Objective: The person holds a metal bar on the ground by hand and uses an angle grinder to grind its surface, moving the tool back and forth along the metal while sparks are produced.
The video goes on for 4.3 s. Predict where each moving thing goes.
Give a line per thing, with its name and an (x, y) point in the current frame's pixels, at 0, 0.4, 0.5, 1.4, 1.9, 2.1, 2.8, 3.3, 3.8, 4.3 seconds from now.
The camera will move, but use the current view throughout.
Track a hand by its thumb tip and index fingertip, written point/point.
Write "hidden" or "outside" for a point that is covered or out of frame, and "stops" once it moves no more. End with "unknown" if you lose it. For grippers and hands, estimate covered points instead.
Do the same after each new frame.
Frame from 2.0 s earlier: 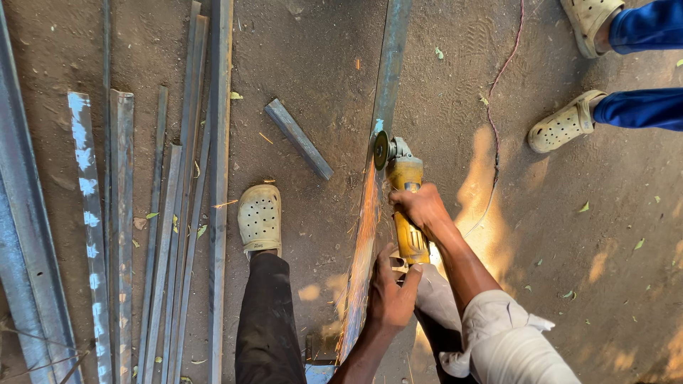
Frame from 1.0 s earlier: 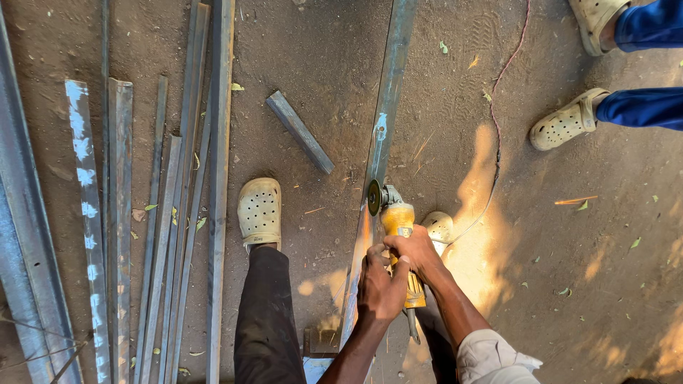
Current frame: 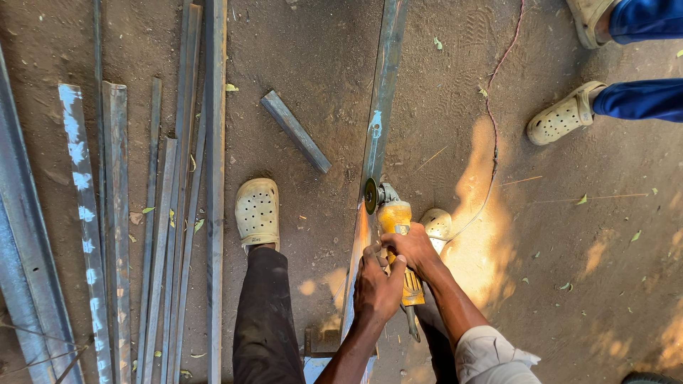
yellow angle grinder: (396, 235) (397, 233) (397, 234) (397, 236) (397, 235) (398, 234) (405, 181) (401, 217) (398, 233) (398, 232)
right hand: (384, 239)/(388, 244) (386, 237)/(390, 243) (386, 237)/(390, 242) (386, 239)/(389, 244) (386, 238)/(389, 242) (386, 237)/(389, 240) (391, 185)/(395, 190) (388, 219)/(392, 225) (385, 236)/(390, 241) (385, 237)/(390, 241)

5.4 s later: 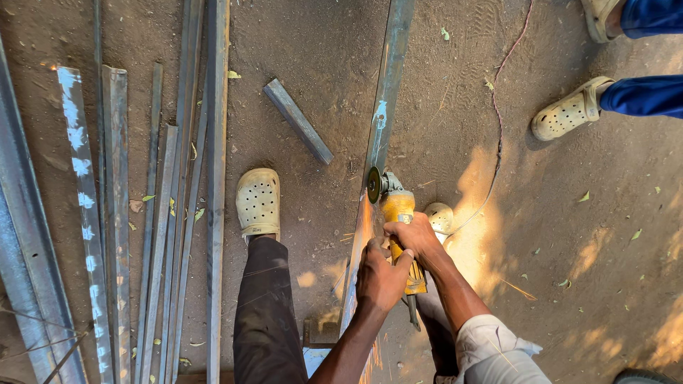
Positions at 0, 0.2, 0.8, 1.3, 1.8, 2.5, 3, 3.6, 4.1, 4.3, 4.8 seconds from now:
yellow angle grinder: (399, 224) (399, 223) (398, 223) (399, 219) (404, 193) (407, 174) (409, 173) (405, 198) stops
left hand: (410, 253)/(380, 239) (410, 252)/(379, 239) (407, 252)/(377, 237) (406, 252)/(377, 237) (404, 250)/(377, 237) (404, 243)/(378, 237) (403, 244)/(379, 238) stops
right hand: (388, 229)/(391, 233) (386, 228)/(388, 231) (385, 227)/(386, 230) (386, 222)/(389, 225) (390, 198)/(394, 202) (390, 176)/(392, 179) (391, 180)/(390, 182) (391, 199)/(393, 206) stops

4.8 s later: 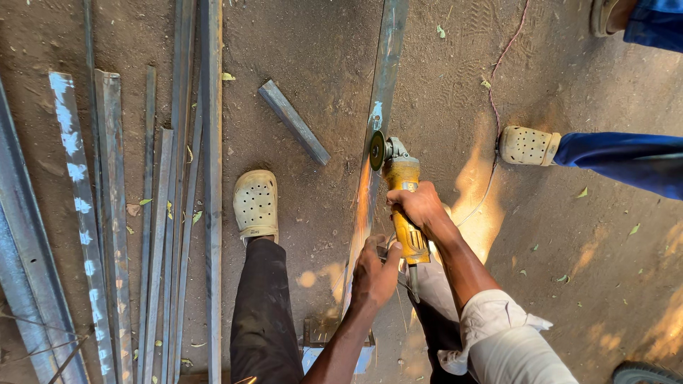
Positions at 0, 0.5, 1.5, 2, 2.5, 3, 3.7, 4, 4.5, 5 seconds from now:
yellow angle grinder: (403, 194) (403, 196) (400, 211) (402, 194) (400, 206) (396, 228) (397, 208) (404, 177) (401, 182) (399, 206)
left hand: (398, 243)/(380, 236) (400, 243)/(387, 237) (400, 246)/(386, 241) (397, 241)/(385, 239) (398, 239)/(389, 241) (396, 248)/(383, 250) (375, 236)/(366, 233) (383, 241)/(373, 237) stops
right hand: (389, 196)/(392, 202) (389, 198)/(393, 204) (387, 214)/(393, 218) (388, 195)/(393, 203) (388, 209)/(392, 212) (383, 230)/(387, 232) (385, 209)/(388, 213) (388, 178)/(394, 186) (386, 181)/(386, 186) (385, 207)/(390, 213)

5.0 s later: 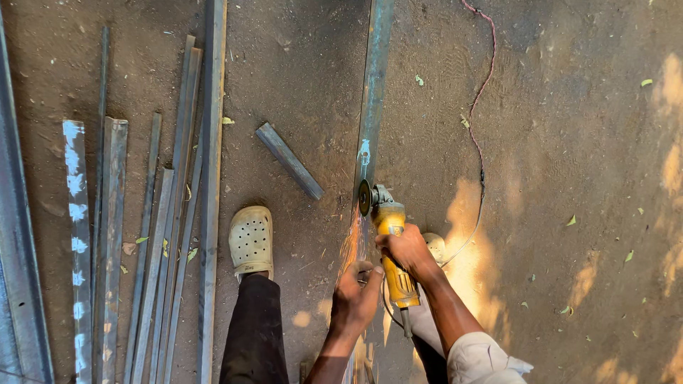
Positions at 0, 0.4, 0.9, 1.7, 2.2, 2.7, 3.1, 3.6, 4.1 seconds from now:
yellow angle grinder: (392, 238) (390, 256) (389, 255) (390, 255) (391, 254) (390, 254) (390, 254) (392, 253) (393, 226)
right hand: (378, 240)/(383, 246) (377, 259)/(380, 262) (377, 258)/(380, 263) (377, 257)/(379, 260) (378, 256)/(379, 260) (378, 258)/(380, 261) (378, 256)/(381, 259) (378, 256)/(382, 259) (380, 228)/(384, 236)

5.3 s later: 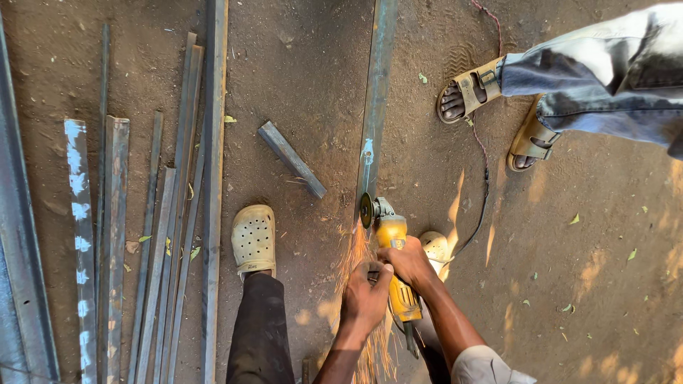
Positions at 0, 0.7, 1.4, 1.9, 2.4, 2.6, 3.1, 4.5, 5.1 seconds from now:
yellow angle grinder: (394, 251) (392, 255) (392, 254) (392, 255) (393, 254) (394, 243) (397, 210) (393, 249) (395, 232)
left hand: (389, 265)/(381, 268) (392, 269)/(385, 271) (391, 270)/(384, 274) (392, 270)/(385, 275) (392, 269)/(385, 274) (391, 267)/(385, 272) (390, 267)/(385, 270) (394, 264)/(379, 265) (402, 272)/(381, 264)
right hand: (382, 254)/(387, 256) (380, 258)/(385, 262) (381, 258)/(384, 262) (381, 259)/(385, 264) (381, 257)/(385, 259) (380, 245)/(381, 248) (383, 215)/(387, 221) (381, 254)/(385, 257) (383, 234)/(386, 239)

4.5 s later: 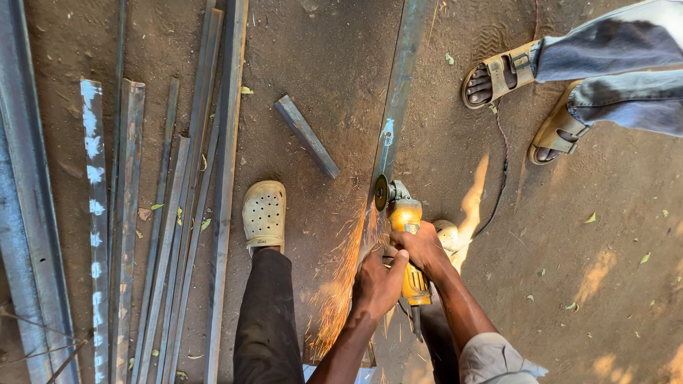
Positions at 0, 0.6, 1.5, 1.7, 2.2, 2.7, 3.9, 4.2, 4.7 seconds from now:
yellow angle grinder: (407, 235) (409, 218) (409, 220) (409, 228) (414, 201) (414, 199) (411, 214) (409, 220) (413, 190)
right hand: (394, 239)/(397, 241) (397, 218)/(400, 224) (397, 223)/(402, 228) (397, 236)/(400, 235) (400, 204)/(403, 214) (401, 202)/(404, 210) (398, 217)/(401, 222) (398, 222)/(401, 228) (401, 196)/(400, 201)

